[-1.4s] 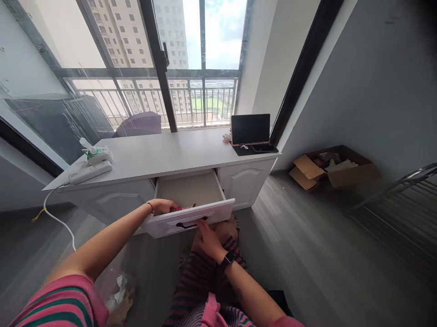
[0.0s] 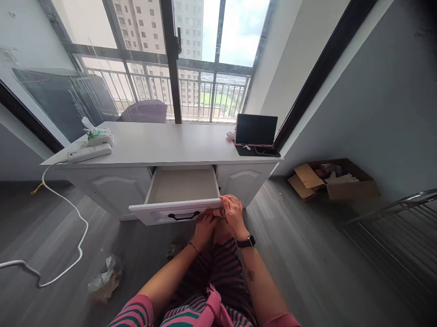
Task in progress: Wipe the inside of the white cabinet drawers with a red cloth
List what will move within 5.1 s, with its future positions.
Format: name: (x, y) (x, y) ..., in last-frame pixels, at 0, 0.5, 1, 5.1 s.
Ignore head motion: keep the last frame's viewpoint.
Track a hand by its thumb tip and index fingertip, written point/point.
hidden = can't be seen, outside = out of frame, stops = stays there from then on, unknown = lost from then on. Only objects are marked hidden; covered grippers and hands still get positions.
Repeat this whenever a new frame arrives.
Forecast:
red cloth: (216, 213) (156, 220) (185, 212) (171, 251)
white drawer with black handle: (180, 213) (179, 212) (176, 211) (185, 176)
left hand: (215, 223)/(219, 218) (160, 226)/(159, 223) (191, 219)/(194, 216) (166, 257)/(164, 247)
right hand: (225, 199)/(218, 198) (223, 200)/(218, 198) (223, 199)/(218, 198) (189, 209)/(187, 202)

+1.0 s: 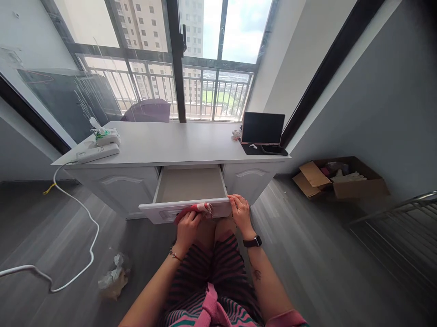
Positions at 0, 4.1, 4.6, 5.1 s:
red cloth: (193, 212) (180, 251) (188, 224) (194, 203)
white drawer with black handle: (187, 211) (191, 175) stops
white drawer with black handle: hidden (192, 197) (191, 210) (191, 227)
left hand: (199, 219)/(202, 216) (176, 257)/(173, 247) unknown
right hand: (232, 199)/(226, 197) (195, 208)/(193, 201) unknown

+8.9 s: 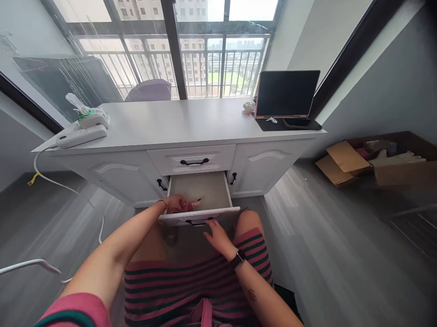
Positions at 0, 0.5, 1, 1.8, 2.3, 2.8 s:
red cloth: (187, 206) (172, 241) (178, 235) (223, 220) (197, 222) (170, 225)
left hand: (182, 209)/(183, 207) (173, 250)/(172, 240) (181, 234)/(178, 234) (227, 217)/(222, 218) unknown
right hand: (206, 234)/(203, 223) (227, 210)/(226, 210) (233, 209)/(233, 209) stops

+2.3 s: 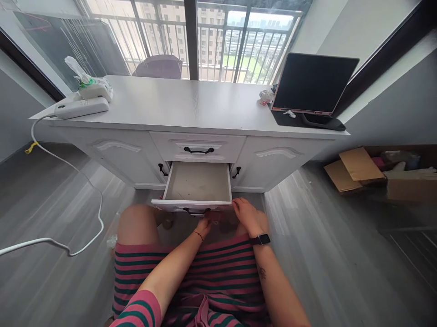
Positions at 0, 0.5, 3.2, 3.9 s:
red cloth: (195, 211) (168, 210) (136, 221) (164, 215)
white drawer with black handle: (195, 207) (194, 209) (197, 167) (194, 174)
right hand: (234, 202)/(232, 203) (233, 202)/(233, 203) (199, 180)/(199, 174) (207, 256)/(205, 255)

